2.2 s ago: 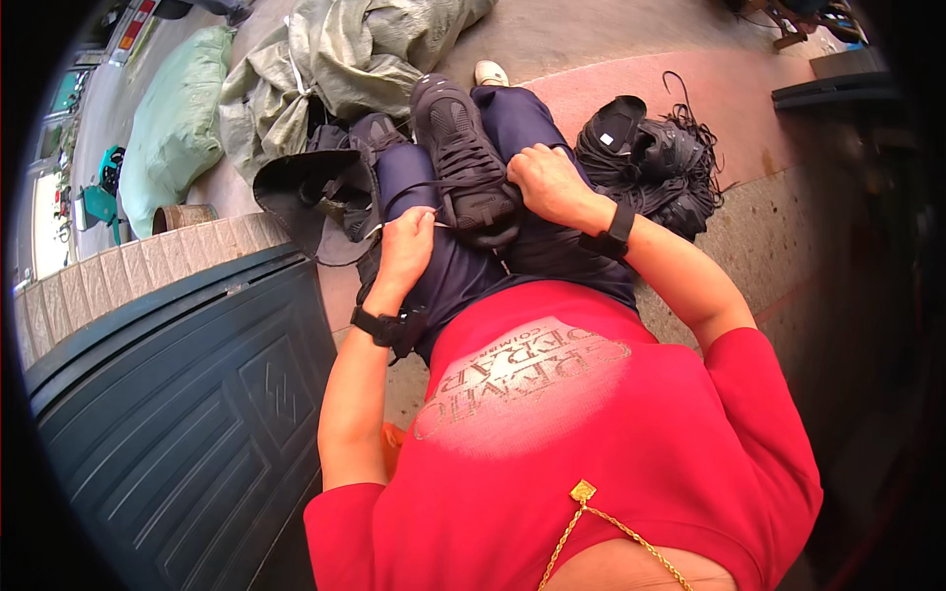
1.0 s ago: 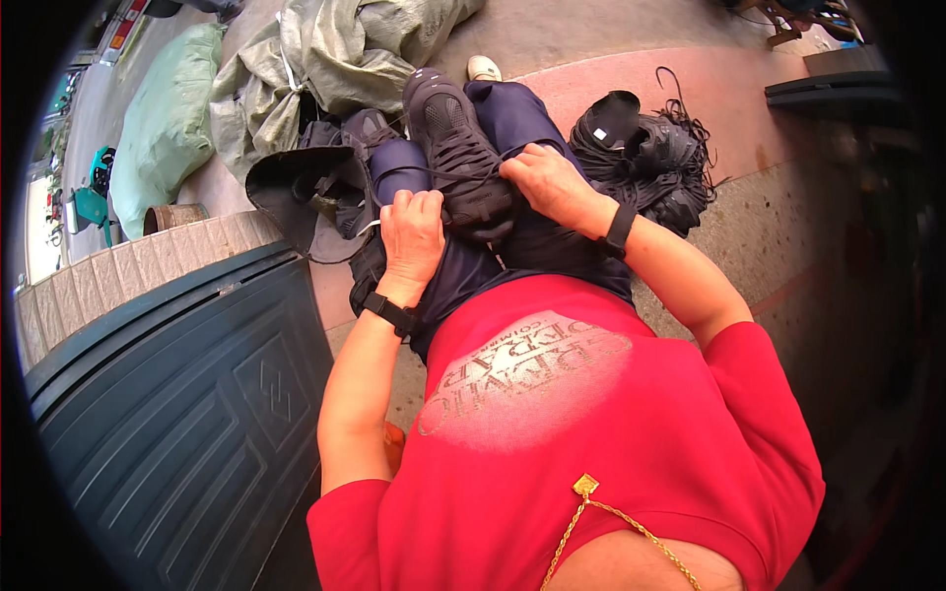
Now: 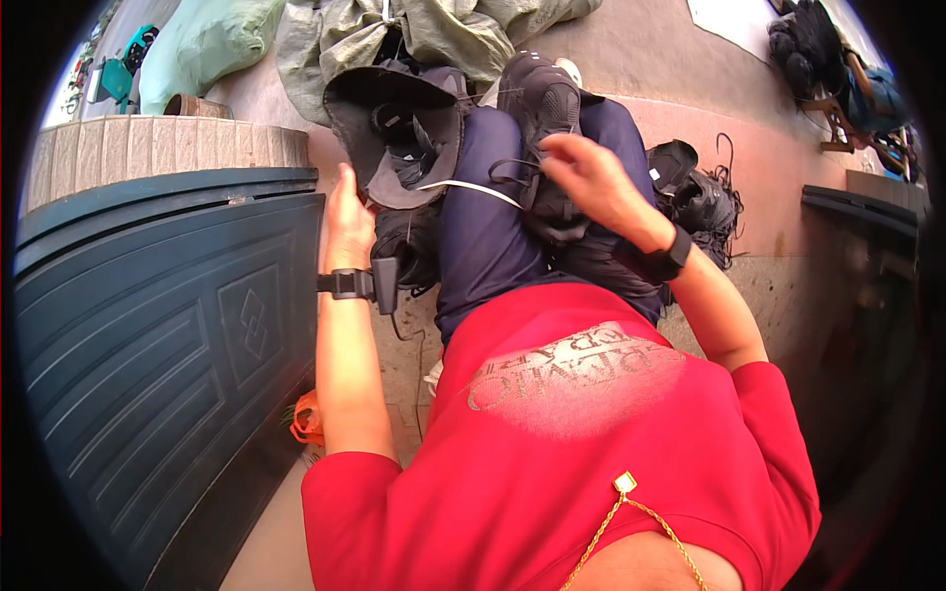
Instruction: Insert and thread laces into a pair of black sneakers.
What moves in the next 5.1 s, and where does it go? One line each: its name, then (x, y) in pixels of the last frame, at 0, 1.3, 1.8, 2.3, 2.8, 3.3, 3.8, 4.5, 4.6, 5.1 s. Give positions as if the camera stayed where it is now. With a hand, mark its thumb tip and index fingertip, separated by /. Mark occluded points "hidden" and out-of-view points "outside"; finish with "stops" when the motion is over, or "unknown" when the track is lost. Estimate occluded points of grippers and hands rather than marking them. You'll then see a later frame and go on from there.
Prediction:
black sneaker upper: (548, 136) (557, 115) (550, 114) (545, 113) (551, 138) (546, 129) (563, 134) (566, 133) (566, 133) hidden
black sneaker upper: (396, 133) (486, 143) (577, 138) (524, 124) (506, 117) (466, 44) (427, 87) (489, 90) (471, 102) (568, 164)
black shoelace: (532, 165) hidden hidden hidden (568, 132) (568, 132) (568, 132) (568, 132) (568, 132) hidden
white plastic strap: (470, 186) (418, 183) (430, 194) (442, 205) (454, 217) stops
left hand: (343, 165)/(363, 162) (370, 157)/(359, 181) (549, 153)/(514, 128) (496, 141)/(468, 134) (455, 166)/(431, 151) (443, 81)/(455, 89) (397, 125)/(415, 114) (467, 137)/(452, 106) (443, 169)/(429, 134) (520, 208)/(501, 198)
right hand: (549, 165)/(545, 149) (550, 175)/(527, 188) (619, 153)/(590, 145) (583, 186)/(547, 196) (582, 191)/(556, 213) (559, 192)/(557, 198) (574, 89)/(562, 71) (572, 53)/(577, 59) (581, 113)/(584, 105) (641, 161)/(634, 154)

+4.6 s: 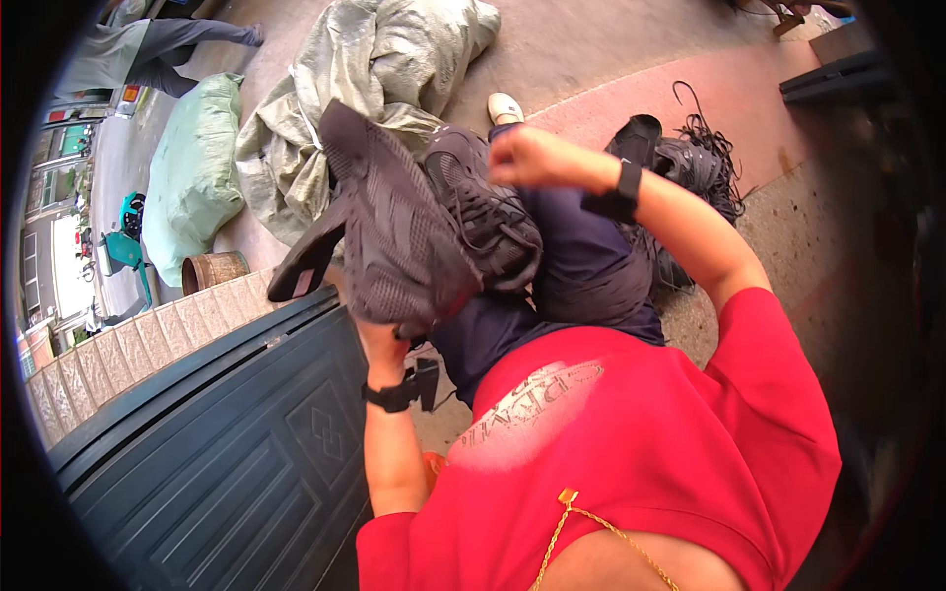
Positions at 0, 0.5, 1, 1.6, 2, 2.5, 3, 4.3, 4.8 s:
black sneaker upper: (392, 229) (495, 241) (488, 215) (493, 216) (487, 216) (484, 220) (490, 236) stops
black shoelace: hidden hidden hidden hidden hidden hidden hidden (569, 273) (526, 202)
left hand: (399, 292)/(378, 265) (477, 294)/(459, 291) (477, 258)/(456, 253) (498, 225)/(477, 185) (503, 260)/(498, 226) (474, 265)/(464, 271) (465, 271)/(455, 268) (570, 286)/(568, 279) (477, 252)/(487, 254)
right hand: (492, 181)/(495, 168) (563, 200)/(559, 193) (525, 229)/(536, 203) (526, 226)/(539, 217) (520, 239)/(533, 228) (525, 246)/(532, 231) (545, 235)/(548, 220) (580, 270)/(579, 267) (579, 177)/(581, 171)

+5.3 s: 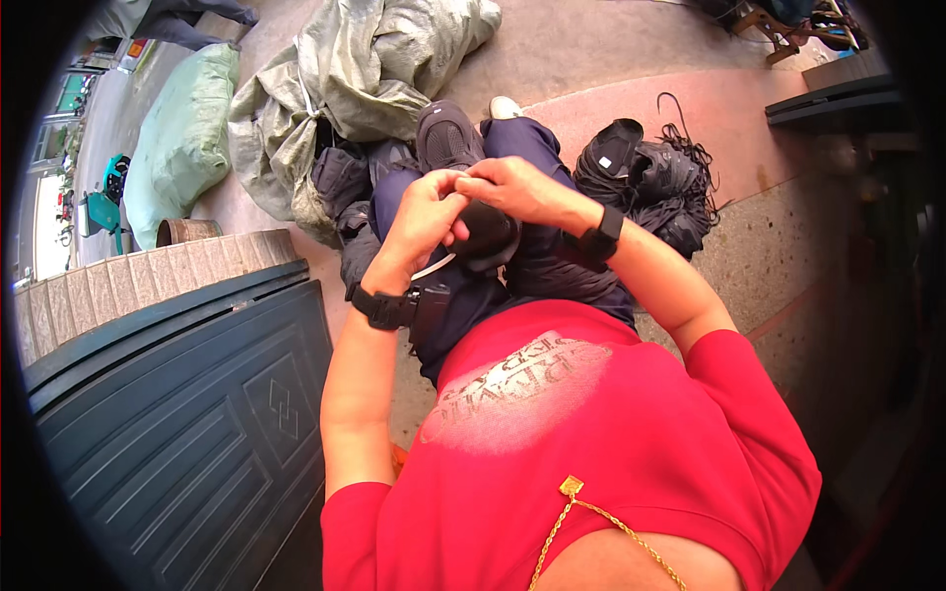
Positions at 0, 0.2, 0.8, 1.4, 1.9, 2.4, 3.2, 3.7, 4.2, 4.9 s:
black shoelace: (463, 174) (505, 153) (466, 158) (467, 162) (464, 165) (446, 163) (452, 169) (439, 185) (462, 169) (481, 169)
left hand: (471, 191)/(472, 184) (476, 249)/(479, 203) (495, 243)/(504, 211) (498, 243)/(502, 211) (493, 239)/(491, 216) (452, 170)/(441, 164) (133, 344)/(134, 353) (137, 507)/(139, 503) (80, 403)/(84, 406) (475, 169)/(477, 171)
right hand: (468, 185)/(477, 187) (505, 152)/(509, 164) (479, 160)/(479, 155) (480, 163)/(483, 163) (472, 166)/(479, 171) (459, 169)/(455, 164) (547, 174)/(545, 163) (854, 161)/(851, 146) unknown

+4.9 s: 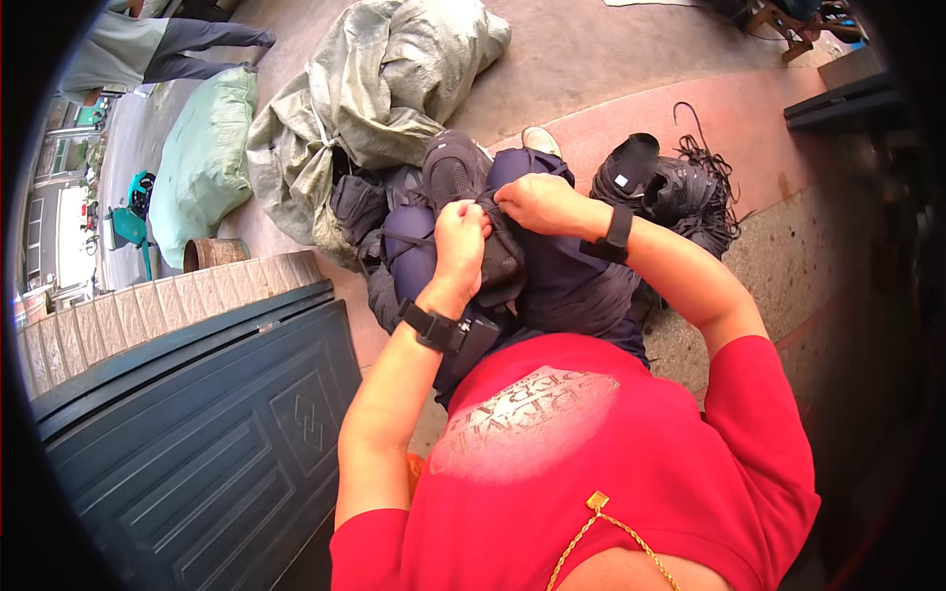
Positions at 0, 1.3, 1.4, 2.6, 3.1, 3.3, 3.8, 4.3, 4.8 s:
black shoelace: (486, 204) (479, 206) (482, 202) (461, 194) (456, 213) (453, 211) (450, 208) (447, 192) (450, 197)
left hand: (479, 205)/(482, 207) (484, 221)/(469, 220) (484, 218)/(469, 217) (421, 205)/(412, 174) (441, 232)/(448, 234) (435, 227)/(434, 224) (429, 209)/(428, 205) (436, 206)/(434, 202) (438, 208)/(437, 209)
right hand: (502, 208)/(503, 210) (491, 215)/(491, 204) (491, 211)/(489, 202) (545, 190)/(541, 182) (488, 227)/(481, 222) (491, 211)/(476, 202) (459, 312)/(451, 304) (452, 199)/(464, 187) (455, 199)/(465, 191)

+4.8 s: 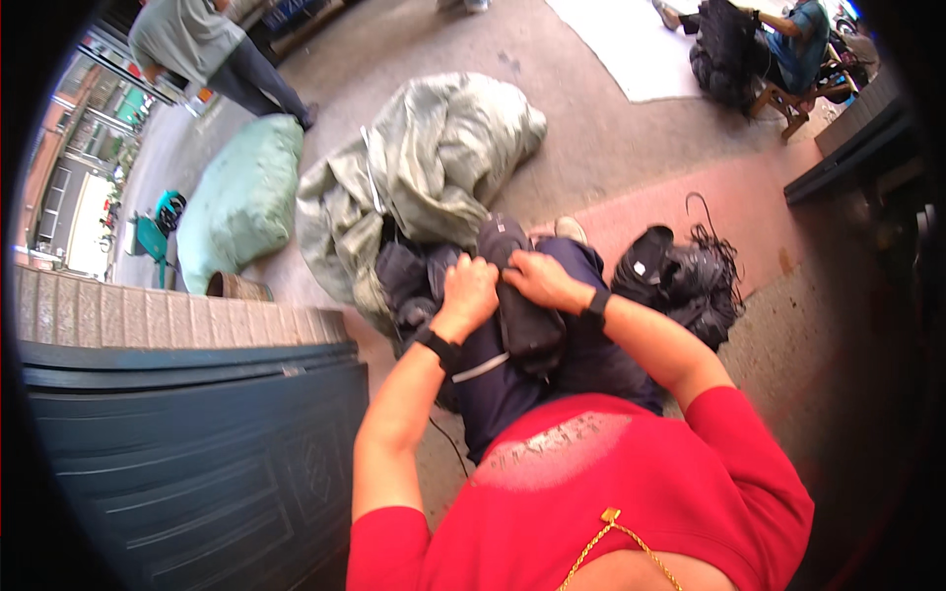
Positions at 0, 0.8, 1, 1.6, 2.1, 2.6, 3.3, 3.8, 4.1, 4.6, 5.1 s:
black shoelace: (501, 272) (502, 284) (497, 284) (495, 279) (499, 279) (500, 272) (503, 286) (522, 275) (503, 276) (475, 280) (479, 283)
left hand: (490, 280)/(488, 282) (507, 291)/(492, 277) (501, 296)/(490, 285) (491, 293)/(489, 290) (491, 291)/(489, 286) (493, 287)/(490, 281) (494, 295)/(491, 282) (513, 281)/(506, 273) (497, 285)/(495, 280) (472, 284)/(474, 278) (475, 286)/(475, 281)
right hand: (506, 274)/(514, 268) (508, 279)/(518, 286) (508, 295)/(516, 291) (505, 295)/(509, 293) (507, 292)/(509, 291) (512, 287)/(513, 286) (515, 295)/(522, 291) (532, 255)/(530, 267) (512, 271)/(505, 276) (483, 286)/(479, 280) (484, 289)/(480, 286)

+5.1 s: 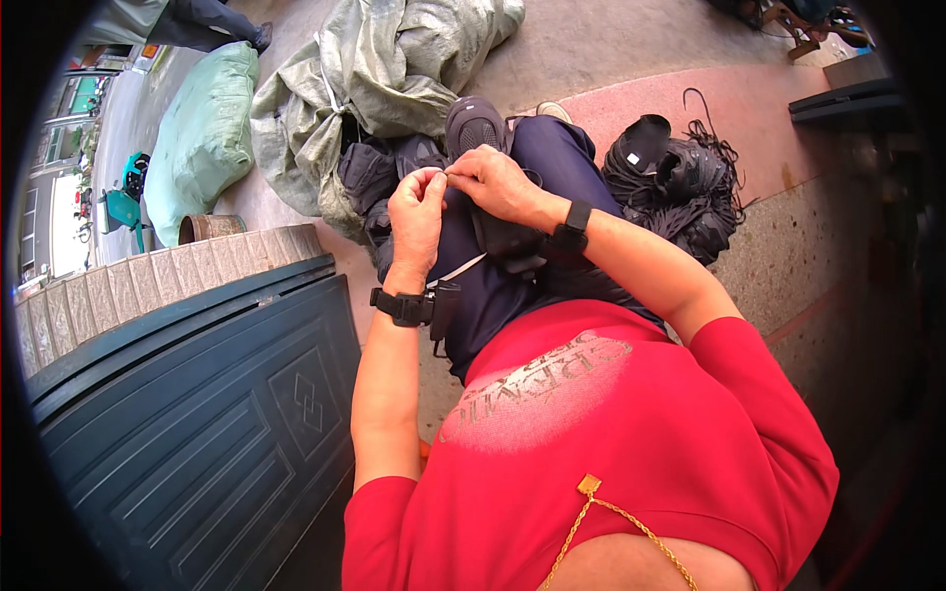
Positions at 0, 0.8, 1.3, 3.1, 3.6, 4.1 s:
black shoelace: (446, 174) (482, 174) (500, 149) (503, 133) (496, 172) (506, 169)
left hand: (442, 177)/(442, 172) (460, 166)/(459, 161) (462, 159)/(462, 151) (499, 126)/(501, 105) (377, 90)/(391, 111) (163, 232)/(162, 239)
right hand: (452, 180)/(449, 177) (494, 230)/(490, 223) (598, 25)/(599, 19) unknown

